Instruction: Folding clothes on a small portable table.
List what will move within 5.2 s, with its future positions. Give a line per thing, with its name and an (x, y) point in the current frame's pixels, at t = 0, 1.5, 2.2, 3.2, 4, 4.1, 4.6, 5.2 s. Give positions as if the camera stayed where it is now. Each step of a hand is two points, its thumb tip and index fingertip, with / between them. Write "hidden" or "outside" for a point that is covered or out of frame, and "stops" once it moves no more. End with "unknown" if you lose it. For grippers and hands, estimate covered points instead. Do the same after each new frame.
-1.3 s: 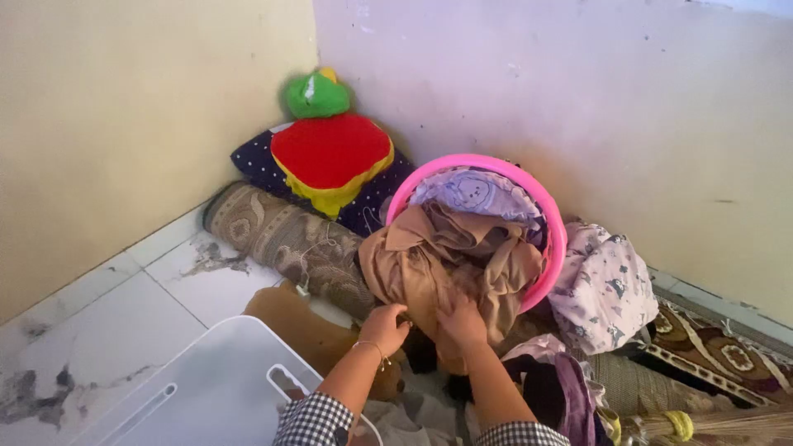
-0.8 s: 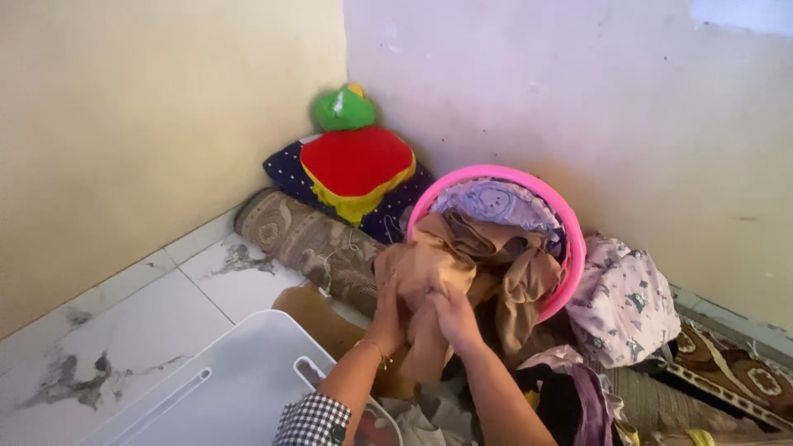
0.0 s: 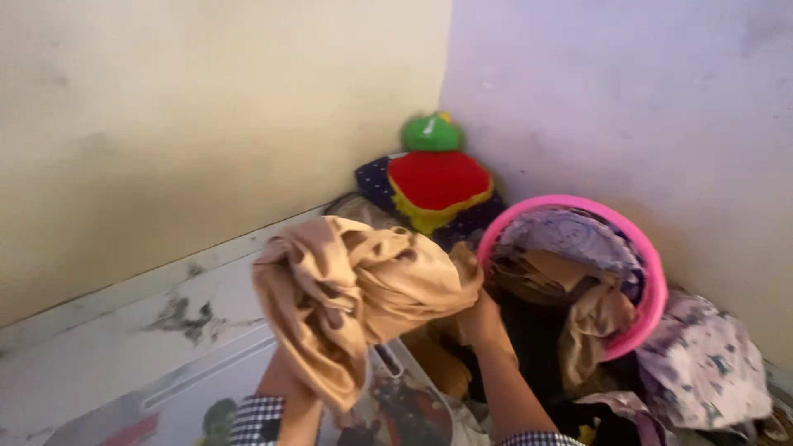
tan brown garment: (359, 285) (240, 416) (234, 392) (236, 384) (255, 385) (255, 389) (252, 416) (261, 394)
left hand: (328, 311)/(327, 282) (350, 406)/(315, 376) (203, 380)/(186, 349) (275, 392)/(197, 346) (187, 356)/(195, 348) (153, 360)/(171, 357) (165, 377)/(203, 348) (213, 377)/(219, 377)
right hand: (457, 297)/(459, 285) (349, 348)/(351, 350) (334, 319)/(339, 299) (265, 318)/(247, 333) (327, 270)/(326, 276) (320, 279)/(321, 264) (232, 396)/(232, 375) (282, 320)/(272, 324)

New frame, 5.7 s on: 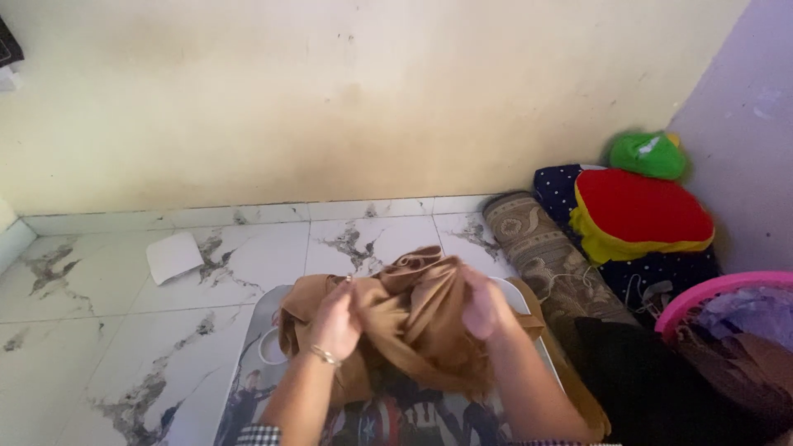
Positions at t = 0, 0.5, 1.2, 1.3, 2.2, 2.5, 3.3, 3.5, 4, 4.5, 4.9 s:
tan brown garment: (403, 325) (404, 327) (399, 336) (400, 333) (389, 327) (372, 341) (392, 354) (405, 354) (393, 359) (397, 359) (405, 354)
left hand: (351, 278)/(361, 285) (329, 354)/(324, 337) (365, 328)/(357, 302) (363, 336)/(346, 313) (267, 247)/(296, 240) (175, 280)/(209, 269) (369, 335)/(363, 340) (307, 346)/(302, 343) (326, 323)/(316, 321) (404, 343)/(402, 332) (363, 309)/(351, 300)
right hand: (461, 270)/(443, 268) (562, 263)/(543, 257) (473, 270)/(468, 275) (514, 250)/(502, 251) (482, 294)/(480, 277) (583, 274)/(579, 267) (452, 302)/(450, 294) (559, 246)/(548, 248) (478, 294)/(475, 287) (453, 336)/(453, 325) (523, 249)/(522, 252)

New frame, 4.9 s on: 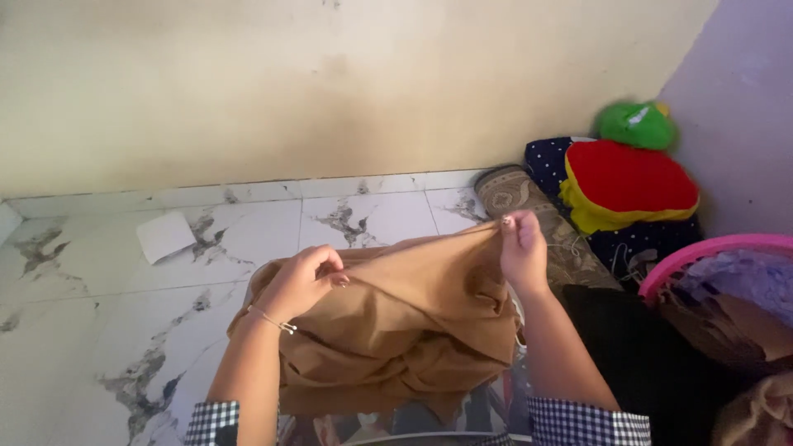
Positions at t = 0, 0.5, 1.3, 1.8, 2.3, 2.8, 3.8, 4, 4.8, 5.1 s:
tan brown garment: (390, 322) (384, 322) (400, 325) (379, 326) (396, 307) (379, 328) (388, 305) (386, 286) (384, 261) (387, 267)
left hand: (348, 279)/(336, 271) (344, 295)/(351, 291) (322, 257)/(326, 263) (396, 300)/(397, 294) (388, 263)/(387, 263) (372, 287)/(354, 277) (370, 326)/(378, 320) (355, 262)/(355, 264) (228, 252)/(220, 238) (258, 250)/(255, 248)
right hand: (506, 219)/(505, 222) (465, 265)/(463, 249) (483, 228)/(484, 221) (410, 303)/(405, 285) (460, 196)/(479, 153) (405, 392)/(400, 372) (504, 238)/(492, 245) (433, 291)/(448, 244) (521, 243)/(512, 223) (547, 225)/(522, 243)

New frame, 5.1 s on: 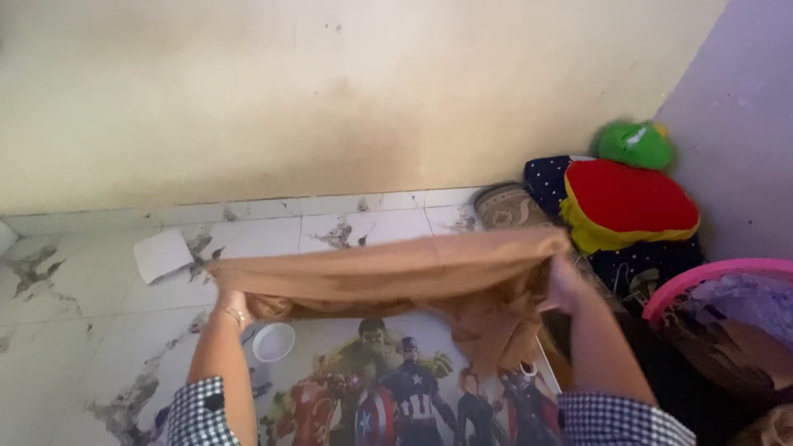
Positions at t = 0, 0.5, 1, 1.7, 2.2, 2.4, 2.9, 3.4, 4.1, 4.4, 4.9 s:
tan brown garment: (394, 279) (401, 321) (390, 177) (380, 207) (391, 269) (398, 364) (383, 353) (391, 352) (382, 346) (390, 317) (376, 271)
left hand: (265, 262)/(262, 261) (329, 319)/(315, 290) (179, 155)/(169, 141) (155, 148)/(147, 139) (202, 210)/(234, 217) (282, 372)/(328, 343) (314, 311)/(295, 294) (314, 329)/(306, 327) (368, 316)/(362, 304) (309, 308)/(307, 309) (313, 141)/(282, 107)
right hand: (553, 236)/(528, 255) (487, 342)/(488, 334) (592, 159)/(573, 145) (589, 142)/(568, 145) (642, 175)/(623, 173) (534, 341)/(496, 322) (433, 286)/(449, 274) (462, 311)/(480, 315) (381, 262)/(376, 264) (460, 185)/(450, 183) (485, 145)/(474, 137)

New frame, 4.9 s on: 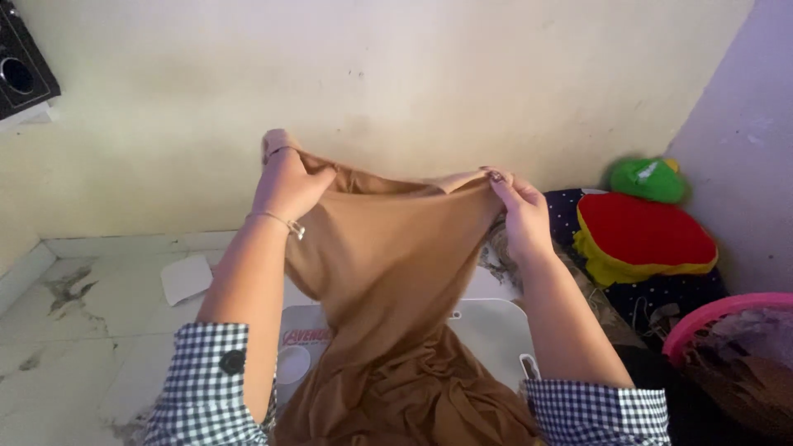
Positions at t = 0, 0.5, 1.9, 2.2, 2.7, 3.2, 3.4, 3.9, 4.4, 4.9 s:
tan brown garment: (390, 297) (411, 334) (456, 344) (455, 348) (446, 328) (411, 348) (405, 345) (409, 316) (403, 283) (392, 244)
left hand: (336, 171)/(309, 141) (430, 232)/(407, 231) (368, 359)/(366, 349) (358, 332)/(353, 342) (272, 292)/(276, 282) (311, 257)/(308, 260) (314, 250)/(308, 254) (279, 280)/(281, 272) (255, 210)/(236, 207) (229, 224)/(222, 217)
right hand: (498, 178)/(487, 171) (432, 210)/(429, 193) (636, 289)/(614, 276) (638, 248)/(616, 236) (657, 288)/(637, 272) (456, 329)/(458, 322) (416, 354)/(419, 322) (554, 247)/(548, 242) (535, 226)/(535, 212) (630, 234)/(628, 222)

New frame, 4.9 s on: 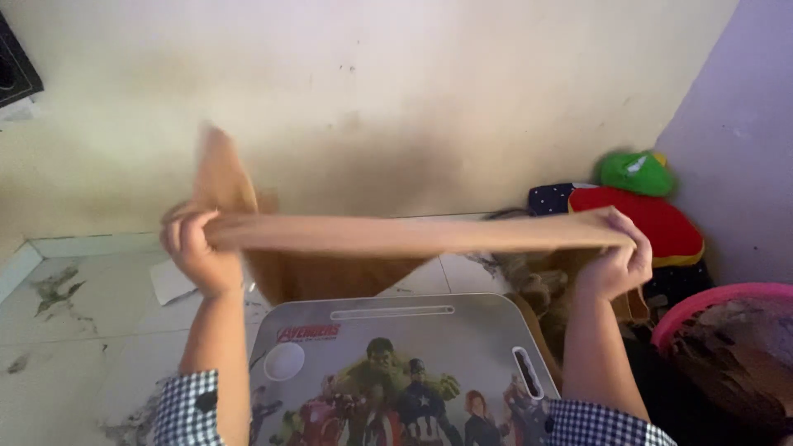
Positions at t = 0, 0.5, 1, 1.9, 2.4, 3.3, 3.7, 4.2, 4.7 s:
tan brown garment: (384, 242) (394, 312) (412, 330) (418, 331) (407, 342) (399, 341) (353, 326) (356, 321) (406, 357)
left hand: (223, 221)/(216, 214) (270, 291)/(272, 280) (368, 334)/(373, 327) (393, 336)/(388, 334) (347, 358)/(348, 338) (271, 293)/(279, 289) (130, 279)/(125, 279) (97, 304)/(106, 295) (411, 336)/(384, 326)
right hand: (619, 233)/(617, 220) (567, 276)/(553, 278) (390, 376)/(396, 347) (399, 360)/(407, 344) (473, 358)/(472, 364) (426, 361)/(432, 349) (516, 321)/(520, 286) (614, 312)/(612, 311) (439, 319)/(432, 309)

